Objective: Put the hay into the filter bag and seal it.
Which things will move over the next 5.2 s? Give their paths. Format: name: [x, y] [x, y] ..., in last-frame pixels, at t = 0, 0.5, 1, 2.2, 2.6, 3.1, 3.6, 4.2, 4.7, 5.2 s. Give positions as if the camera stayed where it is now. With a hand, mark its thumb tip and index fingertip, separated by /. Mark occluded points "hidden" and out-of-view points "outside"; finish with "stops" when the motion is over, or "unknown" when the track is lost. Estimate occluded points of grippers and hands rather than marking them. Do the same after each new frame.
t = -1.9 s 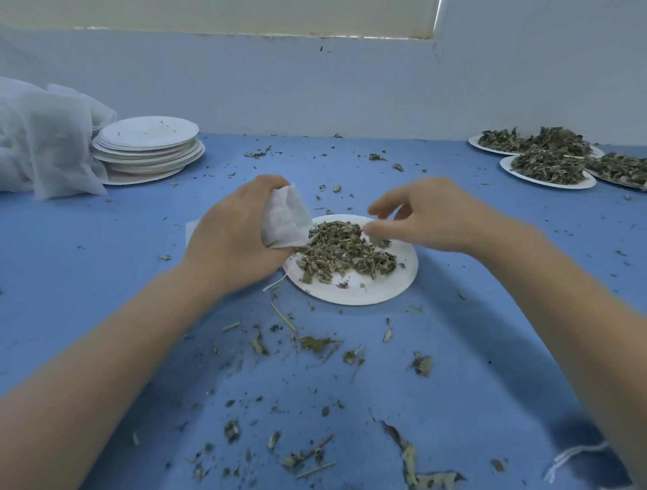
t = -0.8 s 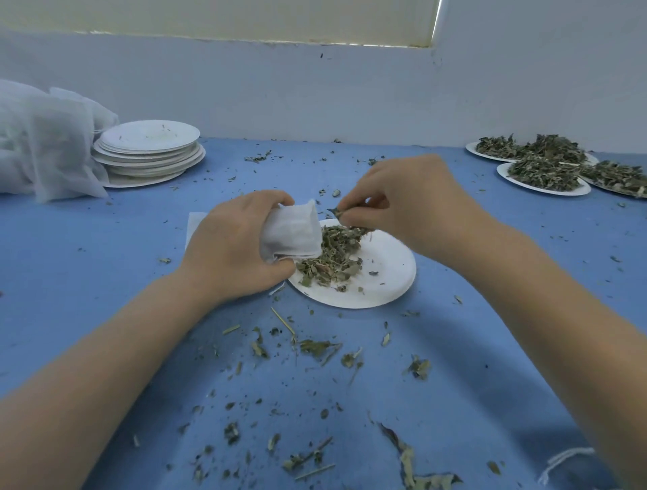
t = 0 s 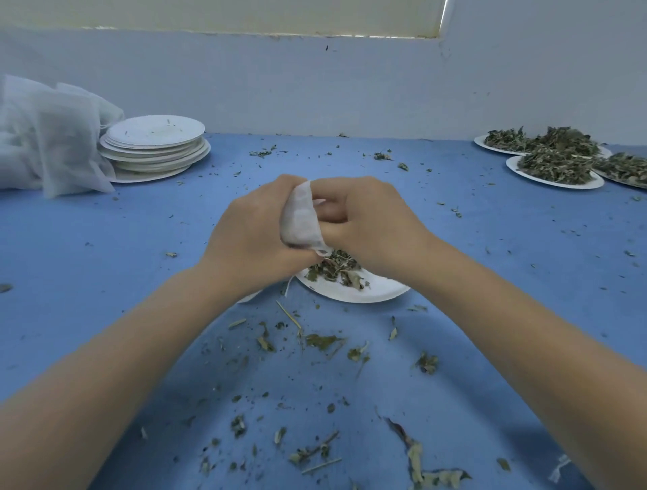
white filter bag: [298, 220] [272, 218] [272, 219] [280, 204] [280, 214] [267, 200] [268, 209] [288, 211] [291, 215] [261, 195]
portion of dried hay: [337, 268] [337, 268] [335, 256] [333, 257] [333, 257] [333, 257] [335, 248] [339, 267] stops
left hand: [330, 243]/[313, 187] [267, 238]/[272, 190] [270, 239]/[270, 195] [286, 228]/[281, 181] [309, 231]/[293, 191] [268, 226]/[264, 173] [268, 233]/[265, 186] [299, 237]/[290, 192] [310, 236]/[298, 190] [266, 217]/[256, 172]
right hand: [299, 217]/[289, 214] [351, 192]/[326, 185] [354, 250]/[330, 218] [313, 200]/[277, 189] [288, 209]/[276, 225] [313, 188]/[299, 181] [321, 229]/[314, 222] [303, 206]/[291, 197] [304, 212]/[289, 211] [286, 242]/[284, 233]

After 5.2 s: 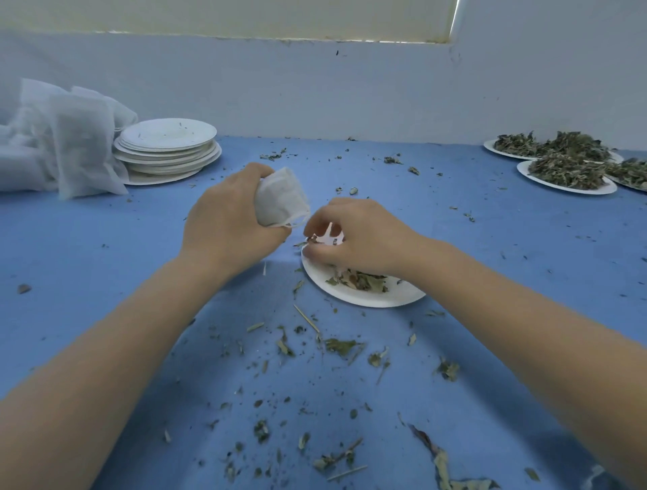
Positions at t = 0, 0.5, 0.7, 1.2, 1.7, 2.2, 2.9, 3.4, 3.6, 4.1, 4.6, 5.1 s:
white filter bag: [277, 199] [278, 204] [282, 208] [281, 208] [288, 219] [297, 230] [300, 216] [303, 211] [307, 213] [288, 217] [131, 136] [72, 131]
white paper plate: [368, 264] [368, 264] [368, 264] [368, 264] [368, 264] [368, 264] [368, 264] [368, 264] [368, 264] [366, 263] [239, 153] [163, 123]
portion of dried hay: [359, 278] [359, 278] [361, 268] [362, 272] [353, 279] [348, 215] hidden hidden hidden hidden hidden hidden
left hand: [282, 221]/[272, 176] [285, 225]/[272, 183] [288, 230]/[277, 187] [288, 230]/[275, 188] [301, 241]/[287, 197] [308, 252]/[299, 203] [329, 233]/[297, 226] [344, 232]/[314, 202] [317, 246]/[308, 191] [290, 247]/[280, 204] [157, 157]/[119, 140] [108, 127]/[61, 129]
right hand: [302, 246]/[299, 236] [348, 224]/[338, 234] [375, 227]/[358, 236] [341, 263]/[326, 256] [351, 273]/[336, 271] [349, 202]/[334, 204] [310, 219]/[286, 215] [304, 228]/[311, 232] [326, 210]/[311, 215] [341, 303]/[398, 222] [203, 194]/[278, 137] [131, 137]/[195, 125]

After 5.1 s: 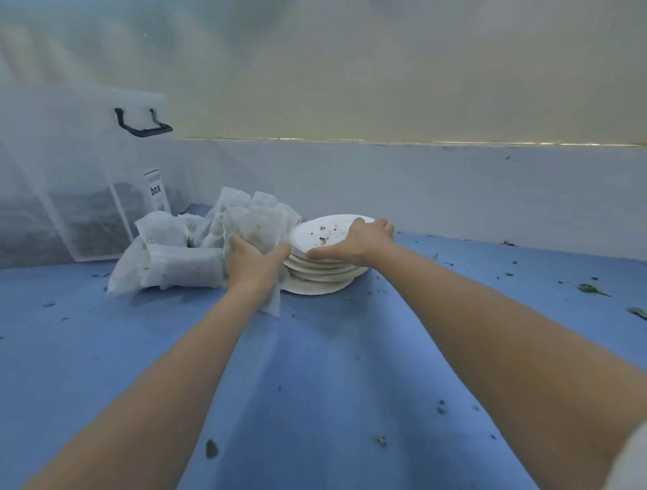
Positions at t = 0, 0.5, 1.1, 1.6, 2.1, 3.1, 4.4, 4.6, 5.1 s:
white filter bag: [257, 242] [248, 254] stops
left hand: [289, 243]/[247, 237] [294, 279]/[218, 234] outside outside outside outside unknown
right hand: [305, 251]/[355, 233] [289, 279]/[326, 260] outside outside outside outside unknown

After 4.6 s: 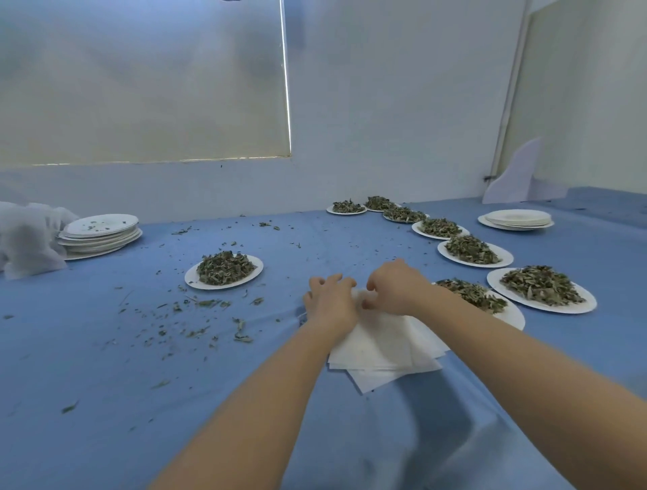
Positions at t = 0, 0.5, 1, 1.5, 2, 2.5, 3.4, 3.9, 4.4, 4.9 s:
portion of dried hay: [224, 267] [224, 267] [224, 267] [224, 267] [224, 267] [224, 267] [224, 267] [224, 267] [213, 265] [214, 256]
white filter bag: [372, 331] [313, 267] [224, 235] [202, 221] [155, 240] [183, 259] [187, 258] [185, 254] [185, 259] [185, 262]
left hand: [348, 299]/[356, 281] [306, 218]/[304, 225] [223, 193]/[231, 201] [205, 190]/[213, 196] [190, 254]/[186, 217] [183, 269]/[185, 245] [196, 267]/[192, 243] [198, 264]/[191, 248] [193, 270]/[191, 245] [196, 274]/[193, 249]
right hand: [360, 298]/[374, 290] [322, 224]/[324, 224] [232, 207]/[238, 210] [205, 204]/[212, 222] [184, 214]/[169, 222] [213, 256]/[216, 249] [191, 250]/[191, 249] [185, 252]/[181, 253] [210, 278]/[204, 269] [214, 247]/[209, 246]

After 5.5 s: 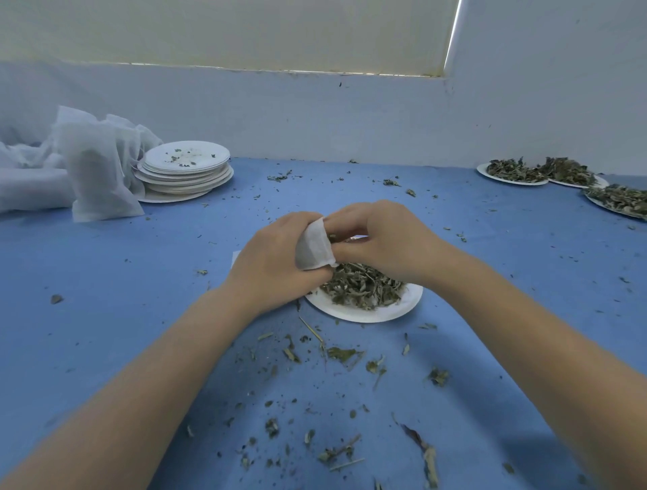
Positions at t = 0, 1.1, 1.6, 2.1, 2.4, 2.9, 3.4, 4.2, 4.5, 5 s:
portion of dried hay: [360, 283] [360, 283] [364, 274] [352, 269] [352, 273] [352, 278] [352, 278] [352, 278] [345, 274] [347, 276]
white filter bag: [311, 248] [307, 242] [312, 251] [310, 248] [306, 246] [316, 246] [310, 240] [299, 238] [300, 245] [312, 252]
left hand: [331, 264]/[326, 222] [314, 260]/[315, 216] [322, 271]/[320, 226] [326, 270]/[324, 224] [332, 264]/[321, 225] [339, 268]/[331, 222] [334, 260]/[329, 220] [308, 256]/[308, 212] [304, 265]/[310, 219] [327, 273]/[326, 226]
right hand: [327, 253]/[307, 242] [358, 232]/[352, 224] [383, 261]/[375, 255] [338, 238]/[332, 233] [328, 241]/[319, 230] [320, 238]/[301, 235] [329, 235]/[315, 219] [345, 245]/[336, 235] [345, 286]/[331, 266] [321, 254]/[315, 245]

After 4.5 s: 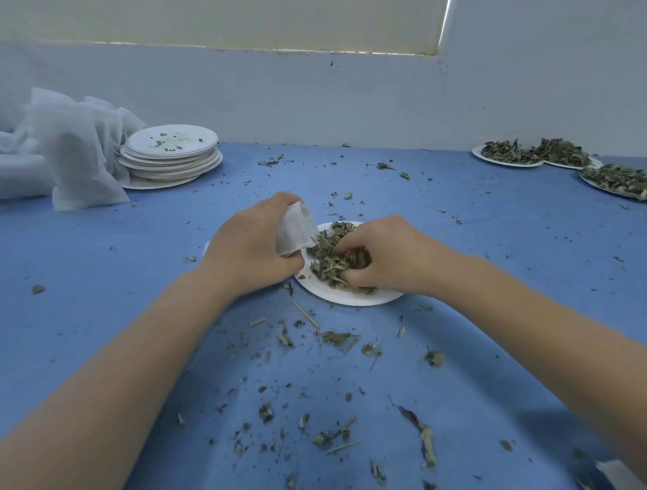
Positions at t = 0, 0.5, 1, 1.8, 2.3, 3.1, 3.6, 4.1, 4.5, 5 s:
portion of dried hay: [339, 258] [340, 259] [341, 269] [335, 254] [338, 259] [331, 267] [331, 267] [331, 267] [325, 263] [350, 246]
white filter bag: [292, 229] [305, 236] [306, 229] [294, 234] [304, 234] [312, 230] [315, 235] [294, 220] [280, 211] [284, 219]
left hand: [297, 250]/[302, 202] [320, 257]/[319, 209] [329, 253]/[320, 206] [308, 253]/[300, 206] [318, 256]/[316, 209] [334, 248]/[326, 203] [341, 247]/[339, 200] [294, 245]/[294, 201] [280, 233]/[276, 200] [284, 243]/[282, 207]
right hand: [339, 271]/[324, 250] [313, 237]/[307, 228] [318, 231]/[299, 231] [341, 253]/[334, 240] [326, 238]/[311, 226] [316, 236]/[315, 244] [327, 235]/[319, 249] [341, 215]/[323, 211] [318, 250]/[312, 235] [350, 222]/[349, 220]

